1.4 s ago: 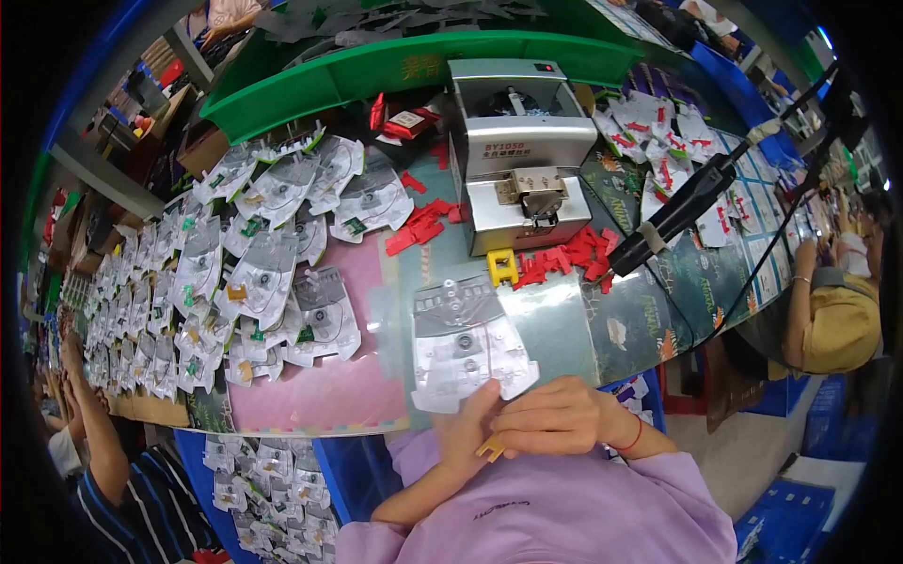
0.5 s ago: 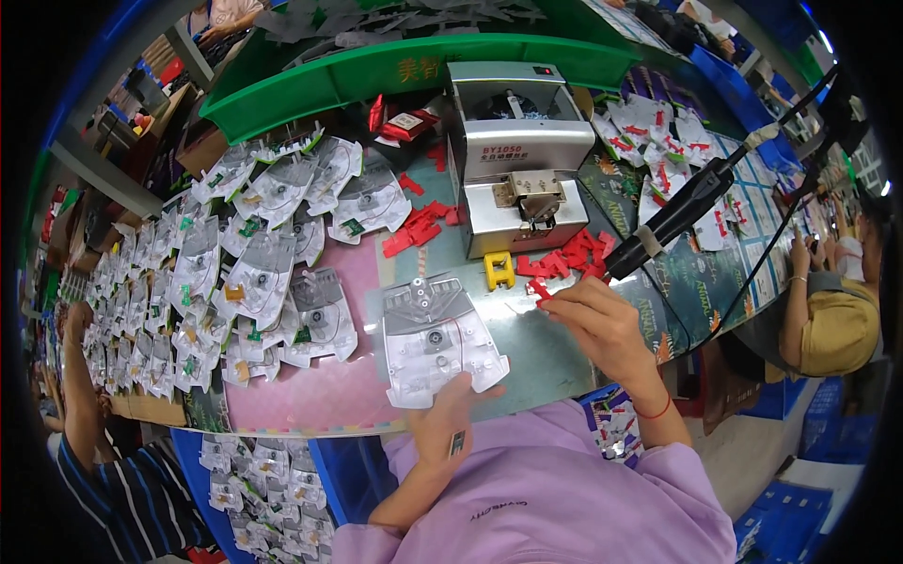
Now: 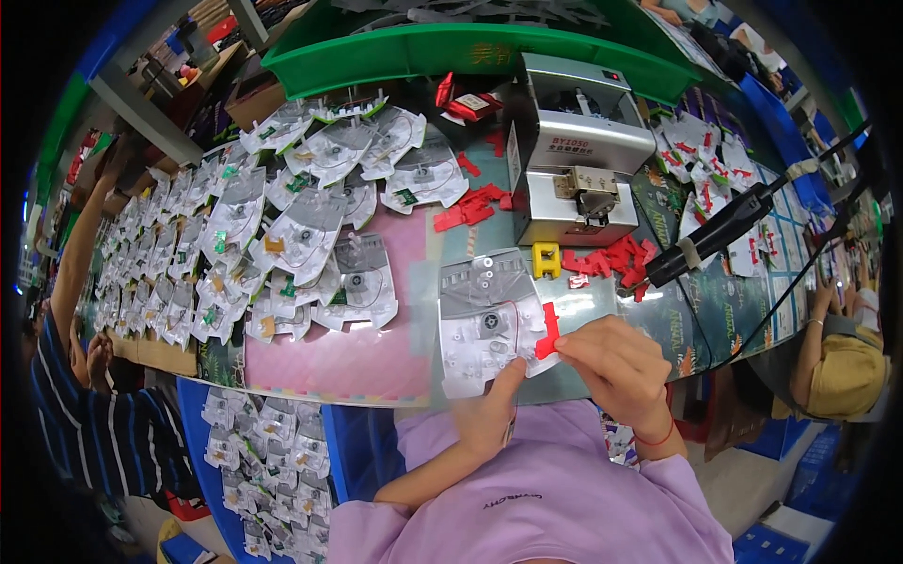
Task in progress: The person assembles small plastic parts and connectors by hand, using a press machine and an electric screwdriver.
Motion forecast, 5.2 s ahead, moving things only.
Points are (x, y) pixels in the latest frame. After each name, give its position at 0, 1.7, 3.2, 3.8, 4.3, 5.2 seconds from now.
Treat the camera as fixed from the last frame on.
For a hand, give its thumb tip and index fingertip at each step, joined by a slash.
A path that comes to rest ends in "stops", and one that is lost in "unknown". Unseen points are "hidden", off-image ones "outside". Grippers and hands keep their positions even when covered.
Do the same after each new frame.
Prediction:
clear and white plastic housing: (492, 323) (455, 378) (501, 418) (517, 406) (533, 419) (530, 419)
red plastic clip: (547, 331) (457, 396) (495, 433) (507, 423) (523, 437) (520, 437)
red plastic clip: hidden hidden (464, 288) (511, 381) (520, 409) (511, 411)
bunch of red plastic clips: (470, 207) (470, 207) (454, 295) (467, 284) stops
left hand: (515, 361)/(496, 339) (440, 399)/(423, 363) (477, 433)/(483, 389) (493, 414)/(509, 368) (506, 435)/(521, 379) (504, 425)/(516, 356)
right hand: (565, 357)/(565, 347) (520, 307)/(497, 283) (472, 277)/(456, 268) (525, 376)/(516, 373) (528, 403)/(520, 399) (522, 412)/(509, 398)

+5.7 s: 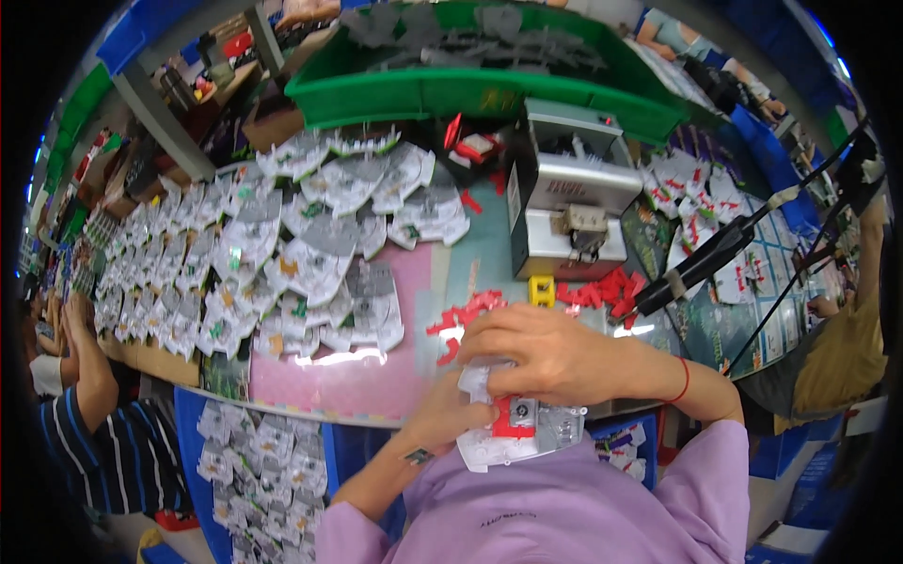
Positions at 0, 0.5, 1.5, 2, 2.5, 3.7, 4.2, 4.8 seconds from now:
clear and white plastic housing: (521, 416) (516, 382) (520, 374) (500, 365) (504, 364) (554, 378) (550, 377) (537, 389)
red plastic clip: (512, 430) (512, 397) (515, 389) (496, 383) (507, 381) (553, 398) (550, 398) hidden
red plastic clip: (505, 403) (507, 364) (510, 360) (486, 349) (496, 346) (544, 357) (542, 358) (529, 373)
white plastic cover plate: hidden hidden (502, 40) (544, 198) (556, 352) (595, 365) (589, 367) (570, 377)
left hand: (495, 420)/(507, 368) (492, 389)/(496, 352) (497, 383)/(503, 354) (477, 374)/(481, 344) (489, 371)/(499, 341) (534, 379)/(543, 355) (536, 381)/(549, 359) (526, 398)/(534, 358)
right hand: (513, 398)/(501, 387) (548, 112)/(529, 96) (545, 43)/(532, 30) (601, 193)/(591, 176) (574, 313)/(552, 291) (621, 359)/(615, 346) (627, 364)/(610, 351) (576, 434)/(554, 346)

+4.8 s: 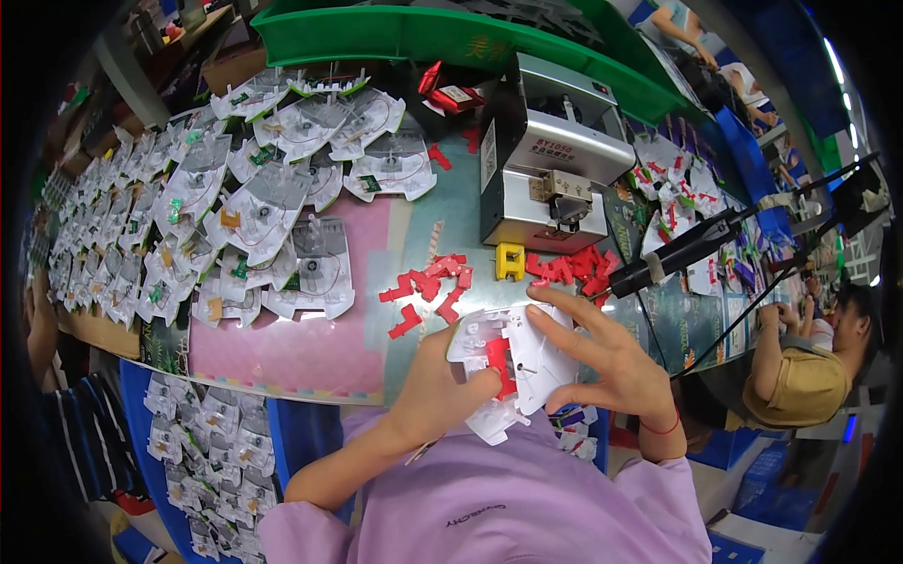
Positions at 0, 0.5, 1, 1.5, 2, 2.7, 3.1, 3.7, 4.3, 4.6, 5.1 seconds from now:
clear and white plastic housing: (505, 369) (483, 359) (470, 357) (457, 349) (456, 332) (470, 333) (482, 342) (494, 350) (501, 361) (511, 369) (517, 372)
red plastic clip: (497, 350) (485, 352) (481, 342) (466, 337) (460, 316) (471, 313) (484, 317) (493, 327) (498, 335) (509, 342) (514, 344)
white plastic cover plate: (543, 358) (515, 347) (504, 353) (490, 345) (485, 324) (499, 323) (515, 332) (524, 341) (531, 355) (543, 373) (547, 376)
black electric screwdriver: (679, 252) (679, 252) (679, 252) (677, 232) (766, 216) (734, 237) (724, 301) (761, 274) (715, 197) (723, 263) (722, 321)
left hand: (493, 379)/(502, 333) (504, 371)/(500, 318) (512, 362)/(494, 325) (495, 356)/(476, 315) (489, 329)/(474, 297) (496, 324)/(481, 297) (508, 335)/(493, 306) (514, 349)/(502, 312) (521, 354)/(513, 322) (532, 364)/(530, 330) (535, 365)/(533, 342)
right hand: (547, 422)/(528, 323) (521, 409)/(512, 322) (652, 320)/(672, 285) (631, 251)/(639, 237) (625, 198)/(637, 167) (586, 280)/(599, 274) (574, 328)/(587, 311) (614, 270)/(629, 260) (590, 260)/(599, 252) (596, 331)/(608, 297) (579, 327)/(636, 258)

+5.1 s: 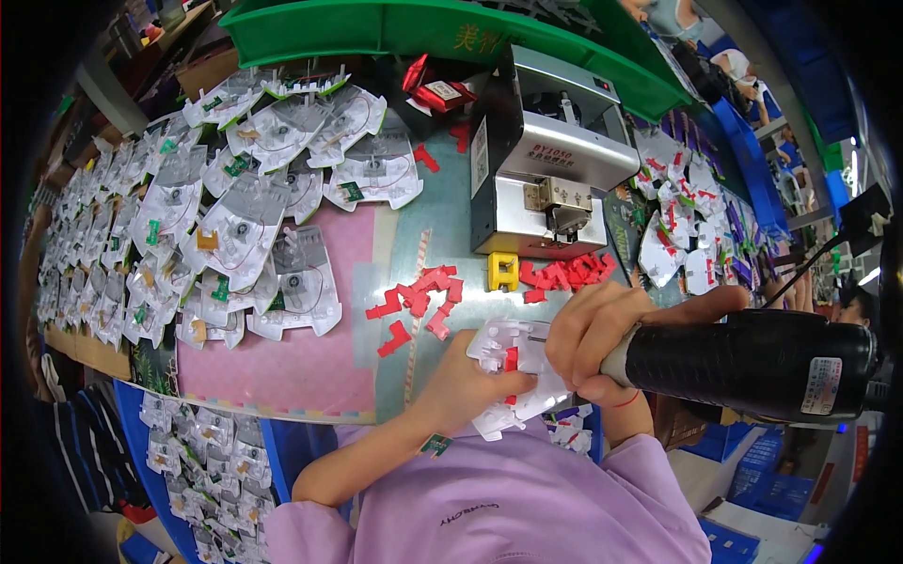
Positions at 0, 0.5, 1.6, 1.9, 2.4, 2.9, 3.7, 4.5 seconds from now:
clear and white plastic housing: (514, 374) (491, 350) (503, 347) (496, 344) (475, 350) (478, 377) (705, 274) hidden
red plastic clip: (511, 360) (486, 341) (494, 337) (486, 335) (468, 361) hidden hidden hidden
white plastic cover plate: (543, 378) (519, 340) (535, 332) (527, 325) (507, 341) (502, 372) (701, 281) hidden
black electric screwdriver: (734, 364) (744, 227) (720, 398) (712, 388) (665, 274) (686, 262) stops
left hand: (534, 383)/(530, 357) (504, 358)/(484, 327) (520, 358)/(514, 322) (511, 351)/(496, 319) (501, 382)/(493, 312) (530, 404)/(558, 358) (531, 409)/(538, 353) (264, 308)/(268, 283)
right hand: (583, 364)/(648, 291) (596, 204)/(613, 209) (547, 421)/(632, 353) (555, 431)/(570, 413) (624, 297)/(615, 284) (619, 382)/(622, 326) (680, 306)/(674, 284) (591, 363)/(584, 356)

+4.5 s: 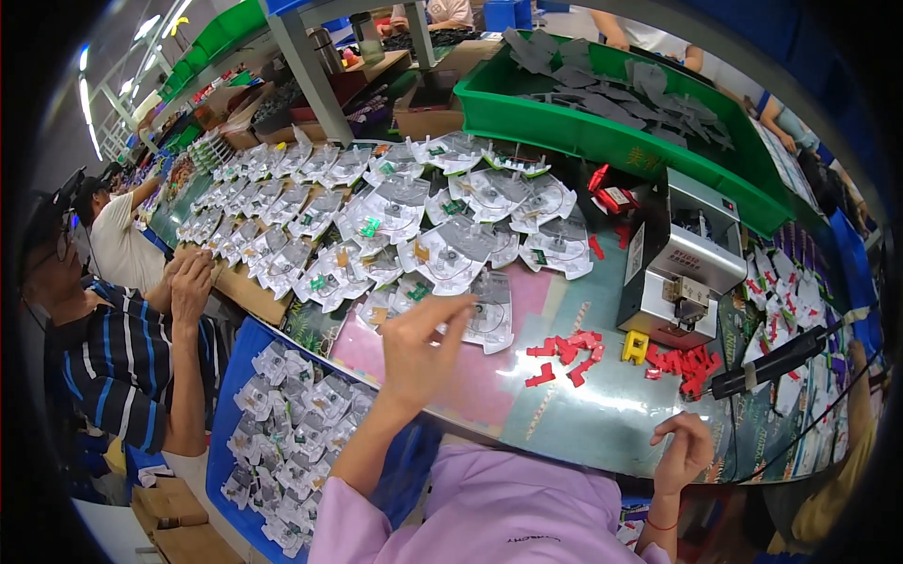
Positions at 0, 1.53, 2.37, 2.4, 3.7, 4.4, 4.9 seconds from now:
clear and white plastic housing: (449, 254) (610, 402) (602, 383) (602, 383) (527, 363) (561, 381) (575, 389)
red plastic clip: hidden hidden hidden hidden (655, 374) (653, 401) (601, 399)
left hand: (459, 316)/(470, 300) (584, 442)/(588, 403) (602, 438)/(592, 399) (603, 437)/(591, 399) (543, 403)/(545, 366) (572, 422)/(562, 396) (587, 426)/(581, 408)
right hand: (679, 429)/(675, 421) (656, 391)/(657, 350) (588, 436)/(603, 412) (589, 437)/(604, 415) (664, 394)/(667, 378) (655, 422)/(660, 416) (612, 441)/(615, 411)

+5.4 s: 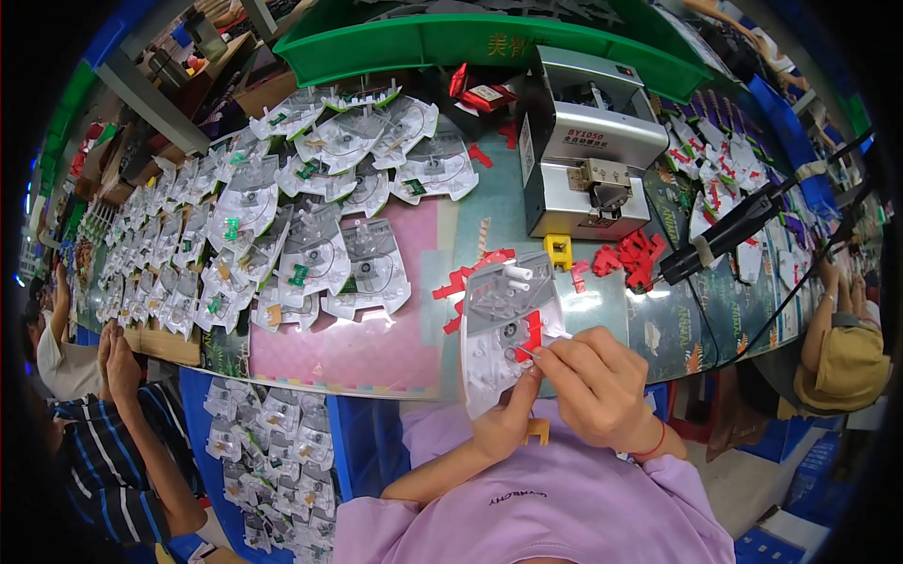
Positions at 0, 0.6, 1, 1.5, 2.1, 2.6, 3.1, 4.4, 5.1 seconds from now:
clear and white plastic housing: (509, 330) (491, 342) (481, 405) (507, 424) (537, 409) (546, 413) (546, 398) (541, 350) (536, 338)
red plastic clip: (531, 337) (508, 354) (478, 420) (497, 438) (526, 427) (535, 432) (536, 417) (534, 370) (530, 360)
red plastic clip: hidden hidden hidden (496, 317) (525, 395) (533, 403) (530, 393) (532, 336) (525, 321)
white plastic cover plate: hidden hidden hidden hidden hidden hidden hidden (548, 38) outside
left hand: (529, 374)/(526, 361) (491, 371)/(475, 347) (456, 423)/(455, 383) (482, 433)/(491, 398) (511, 419)/(533, 375) (523, 424)/(533, 363) (521, 400)/(538, 372) (511, 354)/(497, 307) (511, 350)/(516, 313)
right hand: (563, 376)/(549, 351) (532, 393)/(517, 372) (565, 318)/(561, 307) (513, 311)/(499, 305) (541, 387)/(534, 379) (542, 399)/(539, 384) (539, 387)/(530, 374) (550, 36)/(562, 24) outside

